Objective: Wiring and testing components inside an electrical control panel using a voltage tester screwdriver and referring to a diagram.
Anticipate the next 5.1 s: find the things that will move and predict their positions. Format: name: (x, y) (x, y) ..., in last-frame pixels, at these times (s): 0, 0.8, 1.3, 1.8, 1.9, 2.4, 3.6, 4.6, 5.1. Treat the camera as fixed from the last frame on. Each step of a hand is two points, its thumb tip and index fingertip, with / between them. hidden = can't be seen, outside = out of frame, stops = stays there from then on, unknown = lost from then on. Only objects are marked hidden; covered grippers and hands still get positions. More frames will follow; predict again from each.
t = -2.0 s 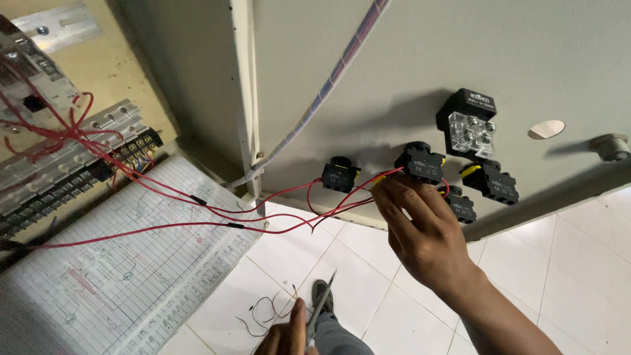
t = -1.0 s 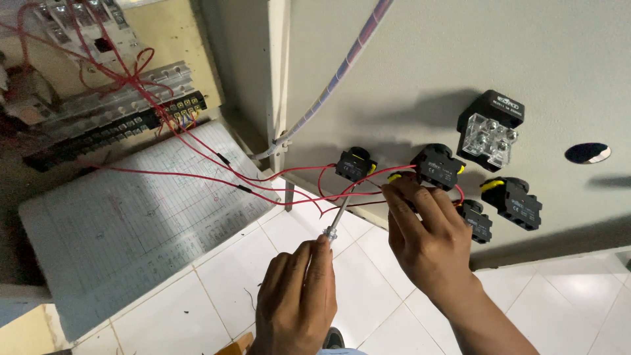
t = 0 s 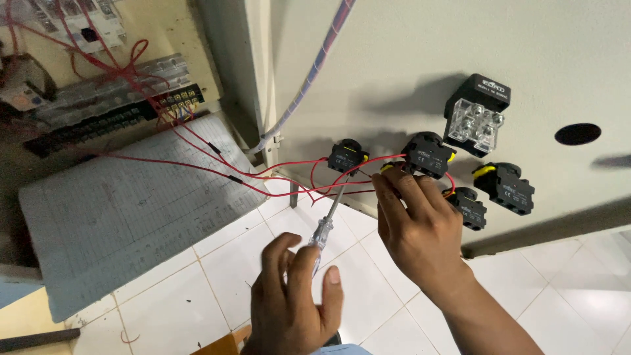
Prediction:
clear-handled voltage tester screwdriver: (322, 230) (306, 233) (296, 236) (285, 232) (282, 234) (296, 240) (285, 237) (292, 237) (295, 249)
short red jumper wire: (370, 176) (365, 186) (373, 188) (368, 202) (365, 202) (366, 195) (346, 190) (361, 220) (368, 228)
left hand: (323, 268)/(316, 252) (295, 271)/(280, 269) (280, 268)/(262, 247) (268, 266)/(260, 262) (256, 268)/(254, 268) (284, 269)/(283, 272) (281, 263)/(257, 262) (283, 254)/(272, 243) (279, 267)/(273, 258)
right hand: (396, 182)/(377, 176) (379, 192)/(372, 189) (392, 197)/(383, 194) (384, 217)/(379, 206) (376, 218)/(376, 205) (378, 208)/(374, 200) (364, 199)/(351, 189) (376, 225)/(374, 224) (386, 239)/(381, 237)

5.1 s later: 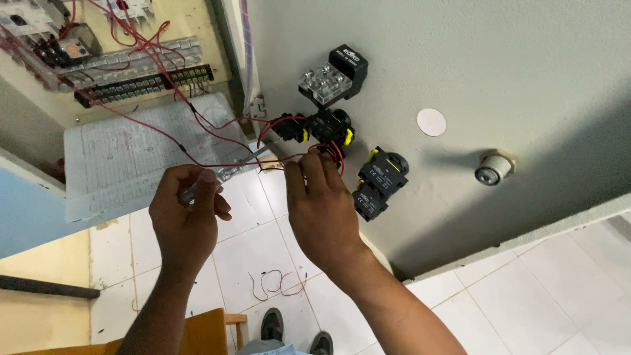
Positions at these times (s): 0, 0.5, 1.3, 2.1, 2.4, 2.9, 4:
clear-handled voltage tester screwdriver: (226, 173) (231, 166) (221, 165) (221, 178) (230, 182) (214, 173) (222, 159)
left hand: (207, 180)/(207, 176) (208, 171)/(204, 166) (193, 173)/(195, 163) (198, 177)/(184, 164) (197, 173)/(197, 170) (211, 175)/(183, 155) (212, 168)/(212, 158)
right hand: (300, 174)/(294, 171) (293, 203)/(291, 196) (287, 212)/(285, 204) (292, 220)/(286, 211) (288, 218)/(286, 213) (287, 221)/(283, 212) (304, 161)/(294, 155)

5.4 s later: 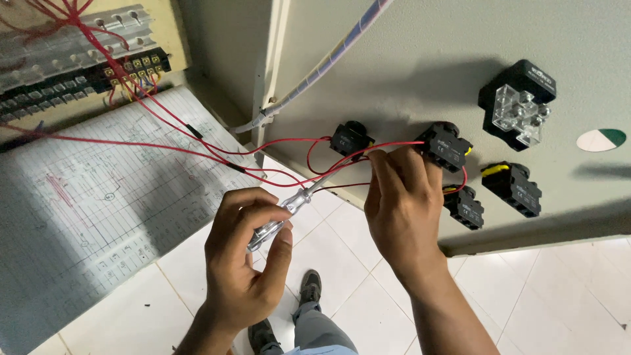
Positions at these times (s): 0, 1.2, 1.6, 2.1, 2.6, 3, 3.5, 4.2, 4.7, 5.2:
clear-handled voltage tester screwdriver: (298, 201) (291, 210) (292, 209) (290, 210) (292, 210) (299, 210) (299, 209) (305, 213) (315, 217) (319, 220)
left hand: (282, 228)/(287, 217) (279, 236)/(285, 231) (279, 235)/(286, 230) (278, 238)/(286, 231) (280, 237)/(286, 232) (283, 237)/(283, 215) (289, 235)/(289, 224) (293, 239)/(292, 221) (312, 240)/(300, 234) (318, 251)/(313, 216)
right hand: (384, 161)/(370, 157) (375, 163)/(370, 161) (374, 171)/(370, 163) (379, 168)/(367, 161) (373, 160)/(366, 163) (365, 162)/(362, 158) (366, 158)/(362, 162) (370, 163)/(368, 165) stops

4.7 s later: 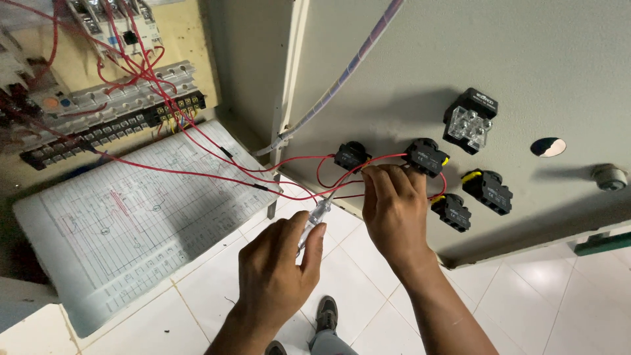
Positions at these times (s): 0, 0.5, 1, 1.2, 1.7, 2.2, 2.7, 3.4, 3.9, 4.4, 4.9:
clear-handled voltage tester screwdriver: (320, 210) (323, 211) (319, 219) (329, 212) (332, 216) (333, 211) (327, 213) (324, 203) (319, 206) (327, 203) (327, 203)
left hand: (319, 228)/(309, 223) (324, 236)/(319, 207) (335, 238)/(313, 204) (325, 228)/(325, 220) (326, 238)/(322, 251) (337, 233)/(326, 232) (313, 236)/(326, 223) (314, 233)/(320, 197) (312, 242)/(328, 192) (323, 225)/(329, 190) (332, 208)/(335, 186)

